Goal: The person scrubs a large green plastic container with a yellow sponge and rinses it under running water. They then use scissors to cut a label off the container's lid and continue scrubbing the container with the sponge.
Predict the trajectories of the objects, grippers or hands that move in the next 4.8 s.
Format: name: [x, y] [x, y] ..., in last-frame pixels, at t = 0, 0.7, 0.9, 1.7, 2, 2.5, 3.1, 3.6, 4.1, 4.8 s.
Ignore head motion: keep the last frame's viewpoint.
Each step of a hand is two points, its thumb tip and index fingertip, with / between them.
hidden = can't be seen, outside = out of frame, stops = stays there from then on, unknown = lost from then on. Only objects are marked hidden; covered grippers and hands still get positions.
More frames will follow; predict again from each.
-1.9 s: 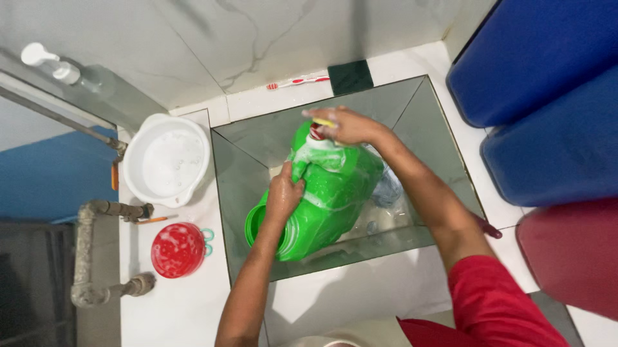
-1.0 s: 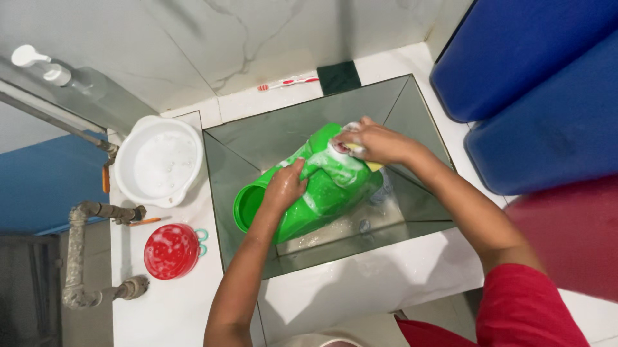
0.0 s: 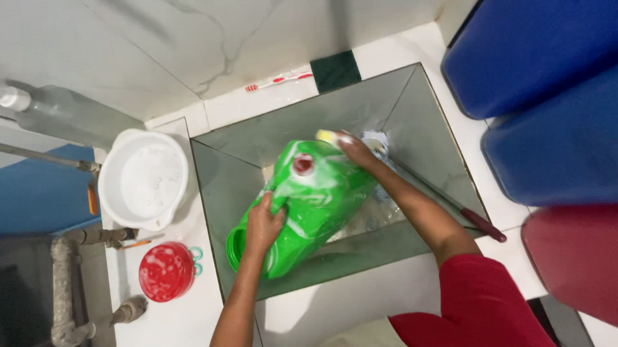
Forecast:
large green plastic container: [304, 202] [298, 190] [306, 200] [318, 200] [312, 204] [309, 198] [304, 199] [310, 188] [311, 191] [308, 185]
yellow sponge: [330, 138] [326, 184] [285, 177] [357, 118] [344, 144] [334, 112] [343, 119] [330, 102] [308, 147] [174, 171]
orange valve lever: [92, 200] [92, 200] [92, 200] [92, 200] [92, 200] [92, 200] [106, 195] [99, 196] stops
left hand: [282, 212]/[272, 197] [248, 171]/[243, 173] [273, 172]/[258, 168] [302, 197]/[280, 197] [295, 209]/[280, 200] [178, 183]/[182, 182] [108, 180]/[106, 194] [261, 186]/[243, 173] [287, 182]/[277, 178] [288, 184]/[276, 182]
right hand: [352, 140]/[349, 134] [336, 190]/[341, 175] [287, 194]/[282, 188] [349, 145]/[353, 128] [332, 163]/[337, 146] [337, 126]/[328, 112] [346, 136]/[336, 117] [337, 120]/[326, 103] [304, 166]/[296, 152] [213, 150]/[208, 141]

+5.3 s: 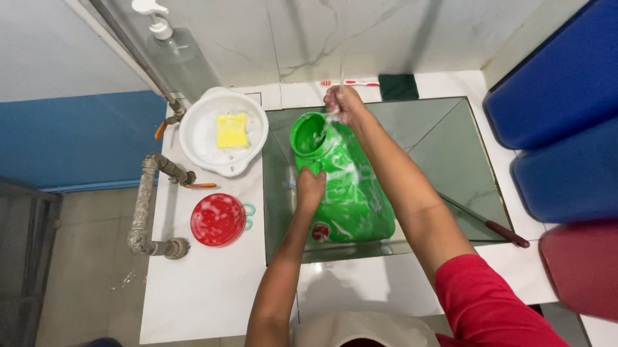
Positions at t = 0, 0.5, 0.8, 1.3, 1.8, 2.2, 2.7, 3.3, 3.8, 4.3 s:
large green plastic container: [346, 183] [344, 178] [348, 178] [352, 176] [353, 166] [370, 153] [355, 164] [360, 159] [381, 158] [354, 165]
red and white toothbrush: [351, 83] [351, 83] [351, 83] [351, 83] [351, 83] [351, 83] [354, 75] [409, 95] [408, 149] [390, 141]
left hand: [323, 171]/[312, 171] [322, 173]/[312, 173] [328, 176]/[318, 173] [332, 173]/[322, 170] [342, 146]/[325, 140] [369, 132]/[358, 122] [334, 153]/[323, 147] [347, 148]/[338, 144] [373, 152]/[367, 147] [337, 156]/[328, 154]
right hand: [327, 89]/[323, 92] [335, 89]/[330, 98] [333, 84]/[326, 92] [335, 91]/[328, 100] [339, 103]/[336, 110] [340, 95]/[335, 105] [362, 79]/[360, 76] [411, 107]/[403, 93] [424, 178]/[412, 153] [406, 149]/[388, 131]

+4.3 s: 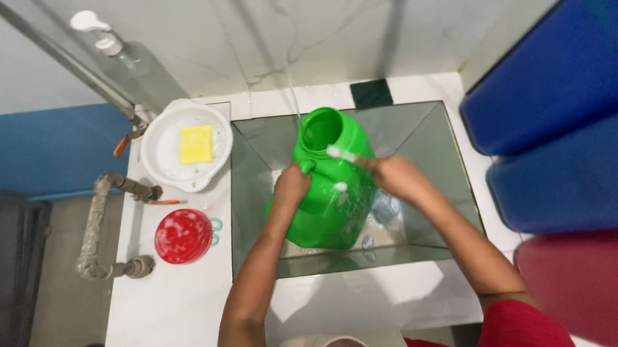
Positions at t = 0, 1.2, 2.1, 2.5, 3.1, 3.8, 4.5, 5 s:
large green plastic container: [326, 181] [320, 183] [327, 170] [326, 188] [323, 206] [307, 212] [287, 216] [228, 222]
red and white toothbrush: [355, 159] [320, 88] stops
teal-handled scissors: [214, 231] [214, 231] [214, 231] [214, 231] [206, 219] [283, 118] [324, 114] [452, 193]
left hand: [308, 173]/[299, 170] [296, 167]/[285, 159] [312, 145]/[304, 136] [316, 187]/[303, 172] [313, 215]/[307, 206] [297, 223]/[290, 214] [208, 235]/[194, 224] [116, 245]/[115, 224]
right hand: [374, 166]/[355, 147] [297, 119]/[296, 129] [297, 109]/[295, 119] [243, 193]/[243, 190] [220, 220]/[226, 218] [291, 118]/[294, 127] [335, 113]/[331, 102] [455, 198]/[447, 177]

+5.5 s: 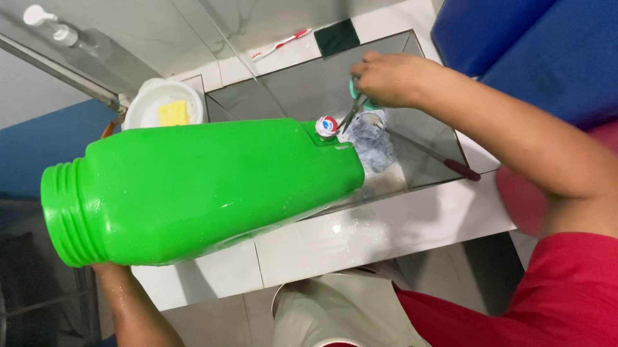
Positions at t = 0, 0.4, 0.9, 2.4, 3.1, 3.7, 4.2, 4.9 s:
large green plastic container: [205, 188] [208, 184] [209, 187] [179, 189] [214, 163] [270, 145] [268, 139] [302, 108]
teal-handled scissors: [356, 104] [360, 133] [365, 151] [336, 25] [346, 13] stops
left hand: [102, 218]/[93, 209] [95, 217]/[87, 212] [98, 211]/[95, 211] [109, 218]/[106, 224] [168, 203]/[146, 191] [242, 155]/[235, 148] [242, 147]/[238, 136] [297, 88]/[294, 80]
right hand: [372, 102]/[363, 97] [373, 141]/[377, 127] [381, 162]/[387, 142] [335, 38]/[348, 26] [210, 59]/[212, 67] [229, 64]/[230, 71] [239, 66]/[237, 75] [232, 53]/[229, 58]

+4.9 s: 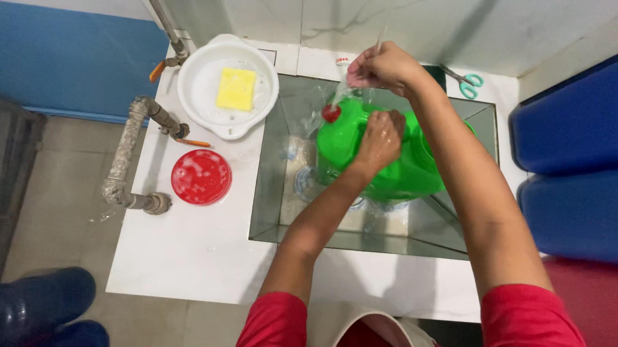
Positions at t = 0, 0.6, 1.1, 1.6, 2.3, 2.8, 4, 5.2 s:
large green plastic container: [388, 154] [373, 146] [366, 171] [343, 169] [366, 151] [357, 150] [303, 122] [275, 114]
left hand: [394, 133]/[395, 124] [372, 123]/[376, 106] [359, 174]/[360, 155] [317, 153]/[303, 149] [369, 124]/[363, 105] [343, 117]/[340, 128] [212, 212]/[233, 206] [177, 213]/[202, 204]
right hand: [358, 74]/[351, 75] [365, 75]/[359, 83] [365, 74]/[360, 87] [355, 78]/[353, 87] [355, 83]/[349, 87] [350, 128]/[347, 96] outside outside

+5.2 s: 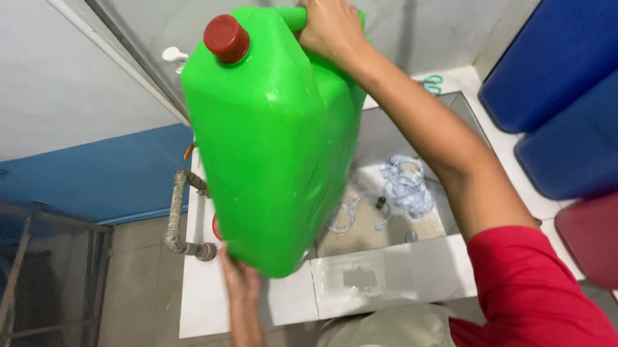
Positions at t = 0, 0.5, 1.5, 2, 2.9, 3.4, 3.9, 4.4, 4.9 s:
large green plastic container: [275, 140] [284, 142] [311, 156] [403, 124] [375, 156] [350, 173] [359, 163] [355, 167] [350, 164]
left hand: [223, 241]/[241, 233] [233, 243]/[249, 234] [240, 246]/[257, 238] [360, 135]/[324, 85] [347, 146]/[331, 135] [333, 166]/[320, 162] [337, 155]/[327, 155] [335, 154]/[325, 157] [329, 153]/[317, 152]
right hand: [297, 39]/[309, 32] [296, 44]/[315, 38] [337, 65]/[342, 41] [424, 109]/[429, 99] [375, 123]/[379, 101] [322, 107]/[319, 111] [380, 80]/[374, 82] [449, 87]/[446, 91] [328, 101]/[324, 106]

